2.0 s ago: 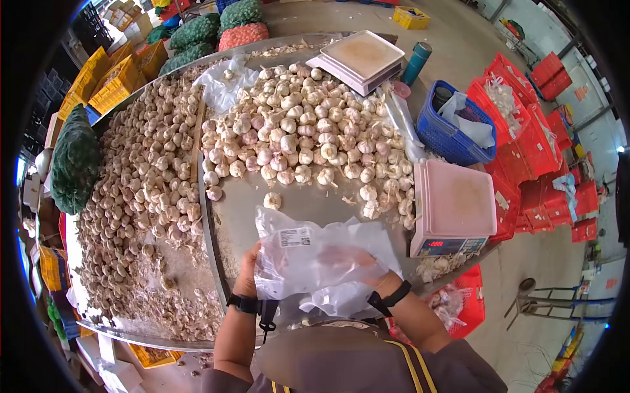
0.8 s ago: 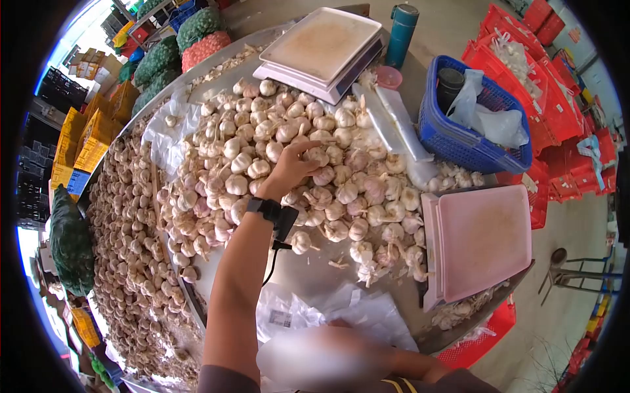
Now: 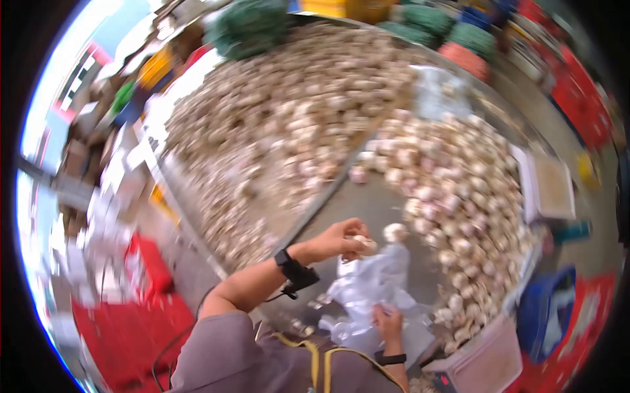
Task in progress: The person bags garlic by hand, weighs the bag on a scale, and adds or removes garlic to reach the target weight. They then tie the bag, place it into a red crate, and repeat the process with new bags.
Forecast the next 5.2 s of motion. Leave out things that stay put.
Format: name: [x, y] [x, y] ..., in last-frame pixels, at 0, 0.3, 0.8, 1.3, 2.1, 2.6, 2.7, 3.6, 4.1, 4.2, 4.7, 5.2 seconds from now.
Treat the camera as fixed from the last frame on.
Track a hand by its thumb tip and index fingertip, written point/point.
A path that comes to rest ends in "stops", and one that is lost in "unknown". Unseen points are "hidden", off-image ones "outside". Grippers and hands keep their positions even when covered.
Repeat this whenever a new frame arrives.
translucent plastic bag: [374, 280] [373, 284] [366, 300] [382, 289] [370, 319] [366, 299] [367, 302] [429, 238] [452, 247] [443, 261] [469, 326] [510, 387]
left hand: [364, 249]/[366, 239] [152, 208]/[157, 206] [343, 291]/[345, 286] [353, 252]/[355, 256] [372, 309]/[372, 307] [355, 265]/[357, 262] [363, 288]/[371, 279] [445, 184]/[442, 192] [424, 198]/[427, 202] [409, 211]/[412, 213] [468, 267]/[472, 266] [519, 349]/[520, 346]
right hand: [376, 307]/[374, 311] [378, 307]/[379, 306] [356, 287]/[356, 303] [399, 298]/[388, 318] [382, 301]/[369, 317] [405, 309]/[417, 303] [395, 302]/[408, 289] [474, 263]/[470, 255] [507, 287]/[496, 279] [499, 305]/[488, 295] [510, 360]/[495, 357] outside

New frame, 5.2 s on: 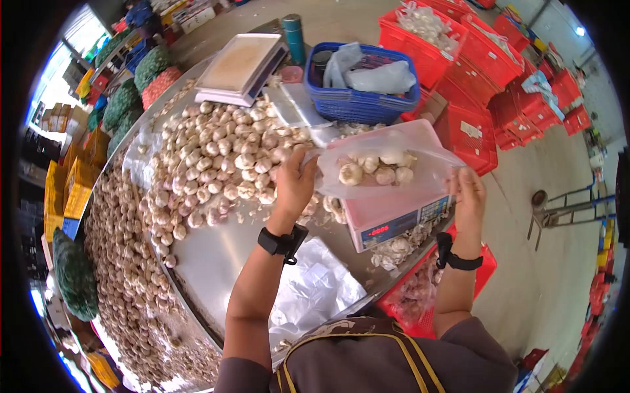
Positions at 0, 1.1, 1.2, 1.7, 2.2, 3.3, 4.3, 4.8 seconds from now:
translucent plastic bag: [378, 169] [366, 173] [368, 174] [372, 174] [365, 179] [397, 180] [378, 158] [314, 245]
left hand: [314, 160]/[315, 156] [312, 191]/[310, 168] [315, 186]/[313, 163] [392, 168]/[393, 156] [370, 181]/[366, 169] [254, 160]/[239, 151] [246, 196]/[254, 181] [285, 326]/[278, 301]
right hand: [466, 172]/[455, 170] [443, 174]/[440, 171] [449, 177]/[443, 174] [457, 183]/[448, 180] [457, 180]/[449, 178] [444, 166]/[441, 165] [466, 167]/[449, 153] [293, 313]/[285, 311]

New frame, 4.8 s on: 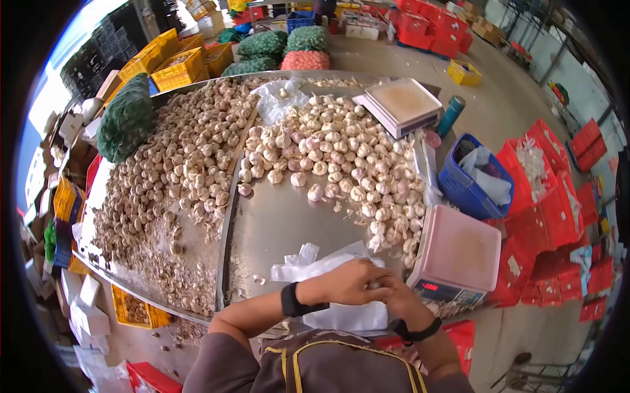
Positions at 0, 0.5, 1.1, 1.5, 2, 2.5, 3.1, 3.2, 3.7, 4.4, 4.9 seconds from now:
translucent plastic bag: [362, 270] [319, 291] [326, 279] [323, 283] [394, 305] [434, 359] stops
translucent plastic bag: hidden hidden hidden hidden hidden [373, 301] [352, 292] [340, 288] [345, 298] [339, 271] [345, 276]
left hand: [390, 293]/[394, 272] [305, 293]/[307, 291] [327, 287]/[333, 282] [322, 322]/[308, 314] [351, 310]/[361, 297] [344, 317]/[347, 316] [325, 296]/[328, 295] [313, 289]/[316, 289] [305, 263]/[309, 265] [334, 275]/[334, 275] [320, 232]/[320, 238]
right hand: [374, 294]/[366, 289] [365, 267]/[354, 267] [337, 290]/[333, 292] [368, 266]/[363, 259] [428, 328]/[423, 326] [369, 308]/[376, 306] [328, 304]/[330, 298] [330, 293]/[333, 282] [329, 291]/[325, 277] [343, 267]/[349, 281] [379, 288]/[386, 284]

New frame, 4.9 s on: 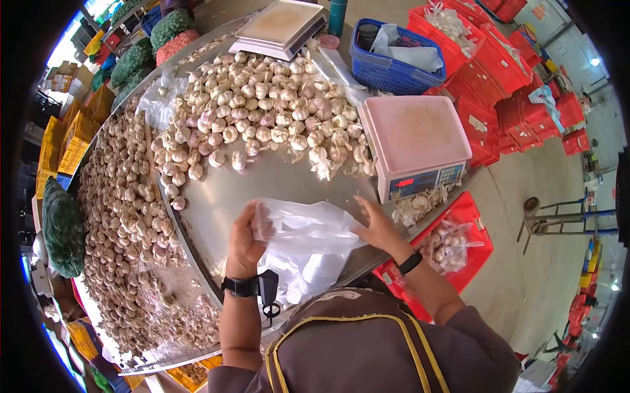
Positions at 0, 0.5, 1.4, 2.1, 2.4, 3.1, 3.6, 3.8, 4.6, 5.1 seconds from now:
translucent plastic bag: [307, 228] [336, 214] [358, 211] [302, 174] [293, 141] [277, 129] [347, 99] [422, 97] [438, 126] [434, 107]
left hand: [253, 202]/[256, 208] [276, 225]/[279, 218] [327, 199]/[326, 187] [268, 157]/[282, 157] [260, 119]/[266, 124] [233, 150]/[237, 148] [273, 105]/[276, 94] [342, 90]/[348, 79] [394, 112]/[391, 96] [339, 94]/[336, 91]
right hand: [352, 217]/[357, 208] [413, 210]/[404, 222] [410, 195]/[392, 211] [356, 146]/[351, 146] [314, 102]/[312, 108] [329, 112]/[324, 120] [438, 84]/[425, 85] [499, 110]/[486, 107] [468, 132]/[466, 133] [480, 106]/[473, 104]

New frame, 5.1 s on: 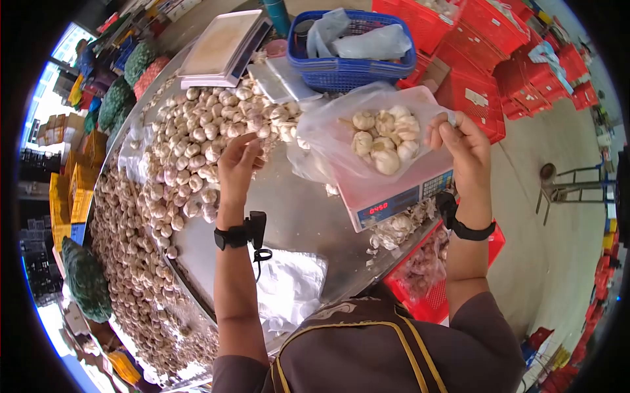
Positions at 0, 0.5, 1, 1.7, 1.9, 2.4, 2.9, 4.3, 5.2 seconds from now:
translucent plastic bag: [376, 138] [396, 150] [392, 144] [369, 127] [358, 138] [325, 242] [300, 262] [347, 235] [451, 249]
translucent plastic bag: hidden hidden hidden hidden hidden hidden hidden [235, 332] [249, 299]
small garlic bulb: hidden [252, 149] [250, 155] [249, 176] hidden hidden hidden hidden hidden
left hand: [258, 144]/[259, 137] [253, 156]/[243, 149] [263, 158]/[253, 154] [234, 180]/[239, 162] [184, 274]/[191, 253] [254, 323]/[253, 310] [240, 316]/[243, 315] [247, 323]/[248, 307] [238, 311]/[242, 308]
right hand: [447, 125]/[436, 122] [452, 149]/[445, 150] [453, 156]/[445, 161] [454, 150]/[443, 146] [401, 191]/[371, 147] [278, 288]/[278, 290] [257, 264]/[245, 268] [344, 277]/[343, 272] [282, 277]/[284, 268]

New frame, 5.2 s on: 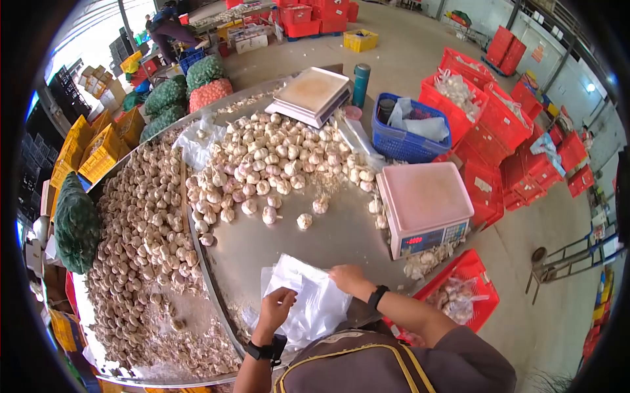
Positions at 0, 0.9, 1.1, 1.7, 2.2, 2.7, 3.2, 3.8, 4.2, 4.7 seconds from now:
translucent plastic bag: [305, 287] [317, 311] [314, 274] [283, 281] [298, 268] [299, 280] [280, 204] [264, 174] [260, 168] [322, 186]
left hand: [294, 294]/[295, 295] [272, 318]/[283, 307] [274, 275]/[278, 274] [254, 267]/[253, 270] [252, 257]/[255, 261] [266, 263]/[266, 267] [245, 193]/[254, 192] [253, 172]/[253, 167] [231, 192]/[230, 181] [275, 186]/[277, 183]
right hand: [333, 280]/[334, 274] [310, 299]/[298, 291] [321, 275]/[303, 269] [312, 264]/[308, 270] [342, 259]/[348, 263] [350, 257]/[341, 263] [316, 174]/[310, 174] [279, 160]/[273, 157] [312, 155]/[308, 158] [379, 167]/[374, 173]

